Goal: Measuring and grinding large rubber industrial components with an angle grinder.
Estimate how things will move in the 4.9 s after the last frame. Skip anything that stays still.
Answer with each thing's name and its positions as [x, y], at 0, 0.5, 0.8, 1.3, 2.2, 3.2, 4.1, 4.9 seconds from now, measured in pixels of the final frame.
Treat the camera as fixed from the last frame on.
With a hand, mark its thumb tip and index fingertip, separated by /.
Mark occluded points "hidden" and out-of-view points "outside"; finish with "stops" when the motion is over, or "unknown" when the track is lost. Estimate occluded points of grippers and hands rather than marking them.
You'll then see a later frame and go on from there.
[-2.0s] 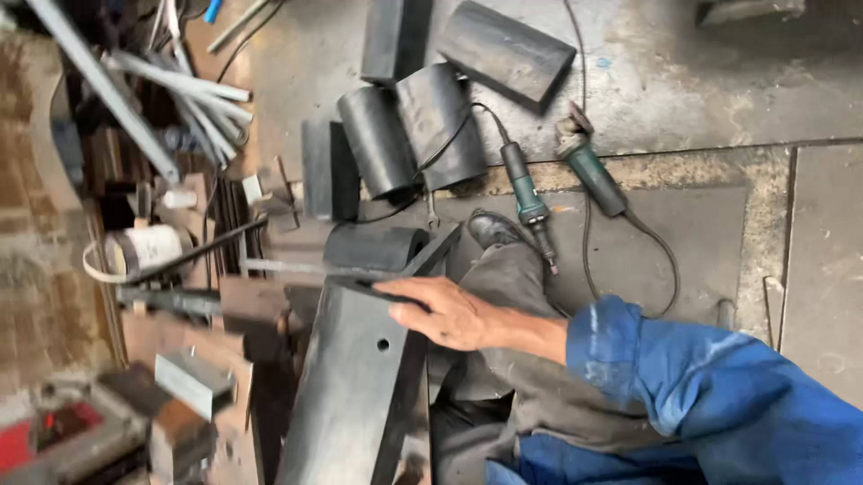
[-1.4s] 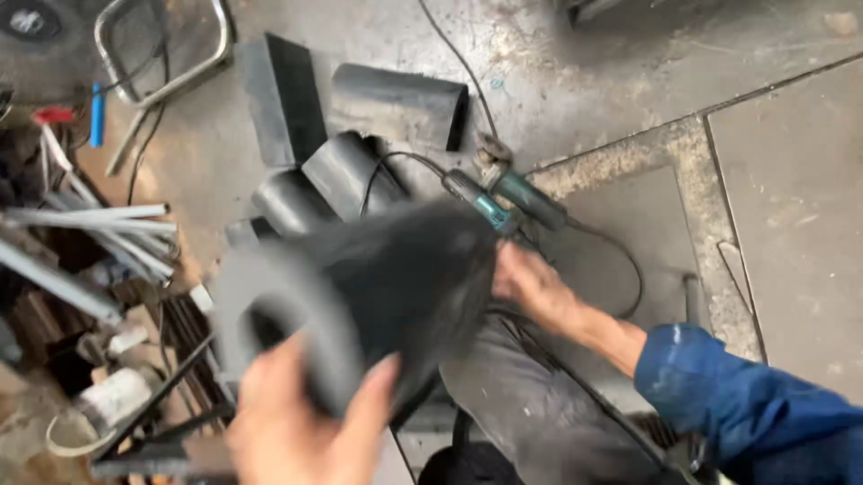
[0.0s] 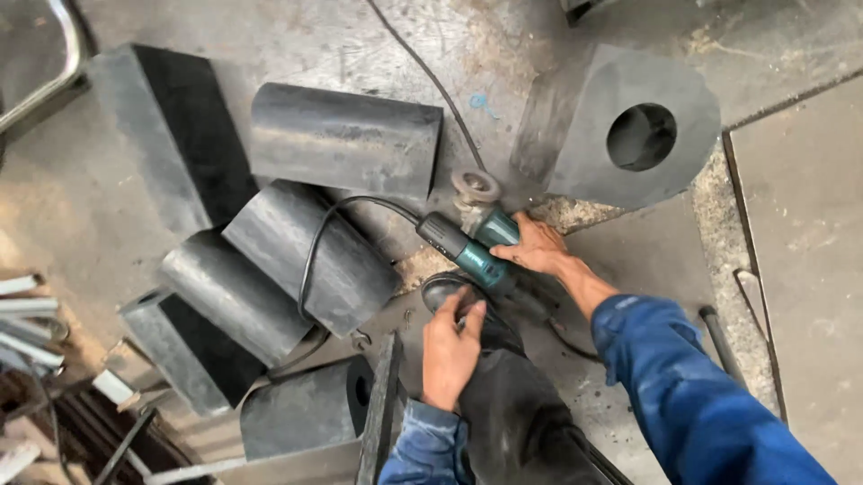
angle grinder with green disc: [496, 226] [538, 319] [637, 368] [732, 339] [744, 320] [641, 274] [640, 274] [689, 279]
left hand: [478, 304]/[466, 287] [578, 448]/[501, 367] outside/[592, 422] [700, 465]/[699, 431] [686, 449]/[679, 406] [626, 366]/[599, 332] [642, 359]/[611, 323] [670, 359]/[640, 320]
right hand: [494, 254]/[516, 219] [563, 412]/[549, 315] [671, 467]/[618, 380] [761, 377]/[702, 352] [783, 310]/[724, 295] [609, 291]/[624, 266] [611, 294]/[632, 270] [652, 295]/[673, 272]

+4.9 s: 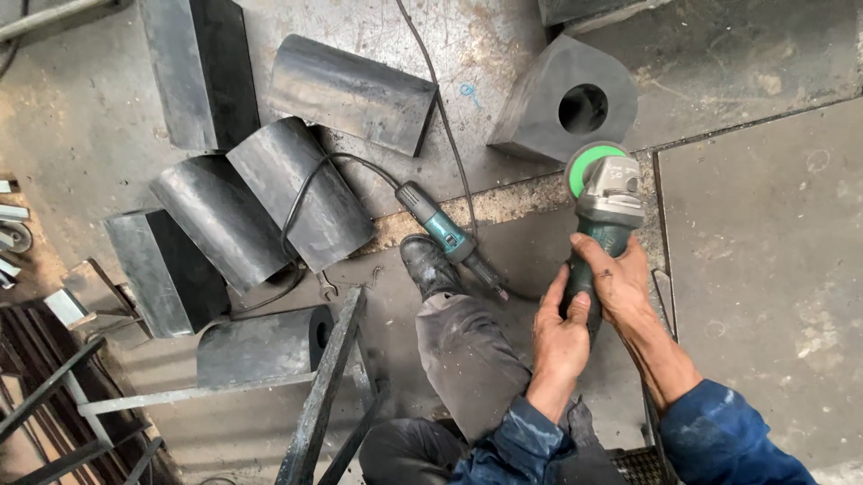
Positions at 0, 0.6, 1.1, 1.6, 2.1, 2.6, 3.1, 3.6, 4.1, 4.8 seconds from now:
angle grinder with green disc: [601, 234] [592, 232] [596, 233] [575, 222] [562, 212] [552, 203] [587, 214] [576, 218] [591, 223] [580, 203]
left hand: [581, 294]/[563, 268] [576, 292]/[557, 264] [580, 291]/[559, 262] [565, 282]/[543, 257] [557, 274]/[533, 255] [548, 267]/[522, 250] [571, 275]/[546, 251] [565, 277]/[539, 254] [579, 281]/[552, 256] [568, 266]/[544, 241]
right hand: [573, 239]/[591, 230] [567, 234]/[584, 226] [570, 236]/[587, 227] [550, 227]/[568, 216] [542, 218]/[563, 206] [533, 212]/[550, 200] [563, 218]/[581, 212] [549, 226]/[569, 215] [564, 229]/[584, 219] [554, 211]/[570, 201]

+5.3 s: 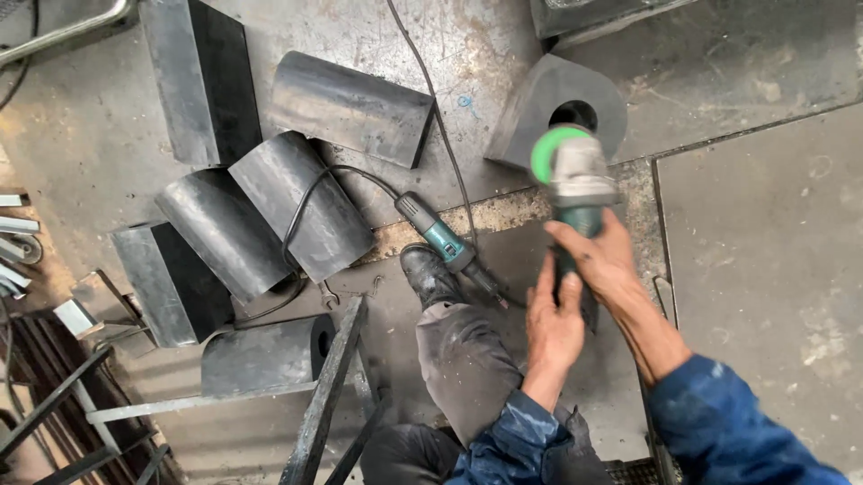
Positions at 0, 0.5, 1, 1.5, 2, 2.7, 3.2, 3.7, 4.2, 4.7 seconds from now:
angle grinder with green disc: [577, 220] [596, 230] [596, 239] [591, 240] [578, 230] [604, 237] [583, 217] [580, 221] [576, 229] [555, 210]
left hand: [573, 276]/[547, 251] [587, 286]/[560, 259] [588, 293]/[560, 263] [584, 295]/[557, 262] [575, 285]/[550, 256] [590, 288]/[567, 259] [573, 272]/[551, 250] [575, 276]/[549, 251] [575, 284]/[549, 257] [555, 270]/[528, 244]
right hand: [552, 227]/[573, 217] [570, 236]/[588, 226] [570, 244]/[586, 235] [565, 249]/[585, 237] [554, 238]/[576, 228] [578, 238]/[594, 230] [560, 222]/[574, 215] [557, 230]/[576, 215] [555, 239]/[576, 228] [535, 223]/[555, 209]

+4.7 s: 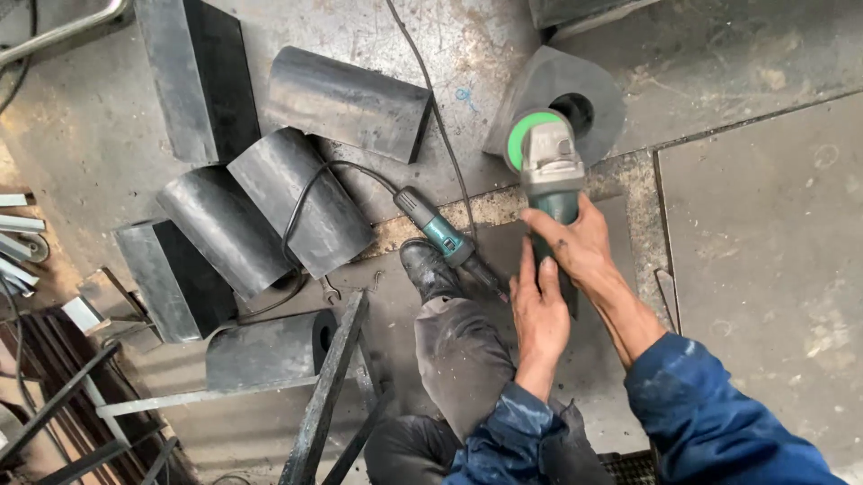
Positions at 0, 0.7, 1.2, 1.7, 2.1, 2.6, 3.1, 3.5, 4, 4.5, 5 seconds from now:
angle grinder with green disc: [552, 205] [573, 188] [591, 188] [586, 187] [575, 205] [574, 195] [579, 199] [580, 194] [598, 237] [582, 227] [580, 221]
left hand: [552, 265]/[526, 240] [576, 237]/[544, 212] [604, 238]/[565, 208] [604, 235]/[561, 211] [599, 251]/[563, 230] [592, 235]/[555, 218] [593, 239]/[557, 220] [598, 235]/[559, 215] [614, 277]/[571, 254] [598, 267]/[558, 247] [595, 267]/[556, 242]
right hand: [532, 218]/[552, 204] [545, 200]/[561, 180] [566, 201]/[583, 182] [565, 205]/[576, 180] [558, 226]/[565, 192] [555, 218]/[564, 185] [559, 216]/[570, 192] [561, 215]/[575, 189] [579, 253]/[598, 229] [562, 244]/[576, 213] [561, 240]/[575, 220]

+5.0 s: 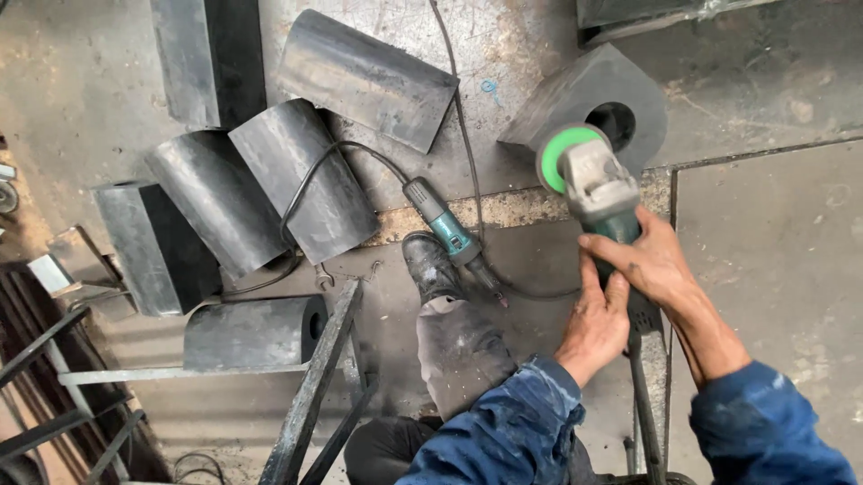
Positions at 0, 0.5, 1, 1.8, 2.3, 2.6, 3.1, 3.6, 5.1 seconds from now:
angle grinder with green disc: [610, 226] [612, 211] [605, 220] [628, 241] [644, 228] [631, 209] [647, 219] [654, 214] [610, 193]
left hand: [622, 276]/[579, 244] [620, 261]/[578, 227] [619, 266]/[575, 233] [634, 286]/[593, 252] [643, 276]/[605, 238] [629, 253]/[594, 216] [637, 260]/[606, 222] [646, 255]/[614, 217] [606, 250]/[573, 214]
right hand: [588, 245]/[603, 223] [588, 228]/[603, 211] [586, 233]/[602, 213] [606, 252]/[624, 237] [619, 237]/[633, 228] [602, 214]/[621, 200] [618, 218]/[632, 207] [627, 210]/[636, 201] [583, 197]/[599, 187]

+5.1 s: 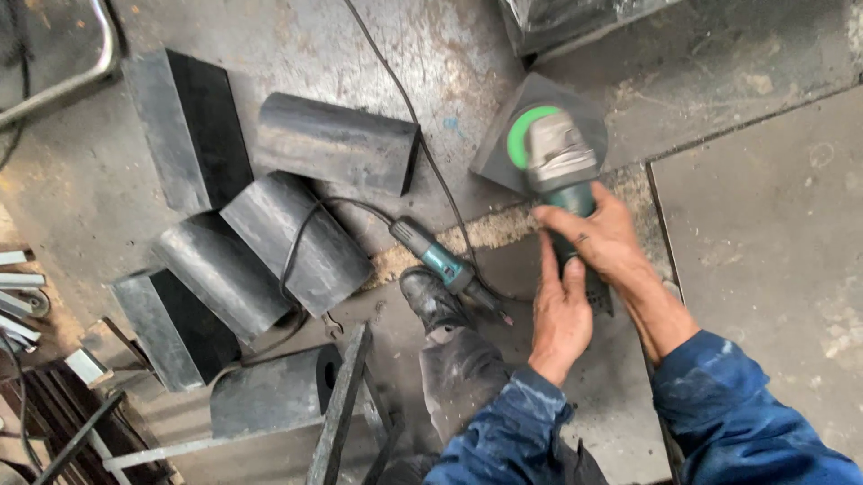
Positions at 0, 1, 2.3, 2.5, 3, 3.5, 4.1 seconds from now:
D-shaped black rubber block with drilled holes: [539, 135] [539, 135] [518, 178] [506, 192] [485, 215] [453, 231] [450, 226]
angle grinder with green disc: [569, 202] [568, 186] [665, 281] [658, 291] [646, 297] [631, 315] [578, 261]
left hand: [575, 258]/[541, 227] [578, 245]/[546, 214] [503, 206]/[429, 201] [483, 233]/[422, 223] [446, 283]/[410, 272] [385, 300]/[382, 286] [514, 370]/[500, 306]
right hand: [544, 212]/[562, 197] [547, 198]/[565, 182] [662, 271]/[652, 270] [653, 282]/[645, 281] [641, 288]/[637, 285] [631, 302]/[620, 304] [582, 246]/[569, 246]

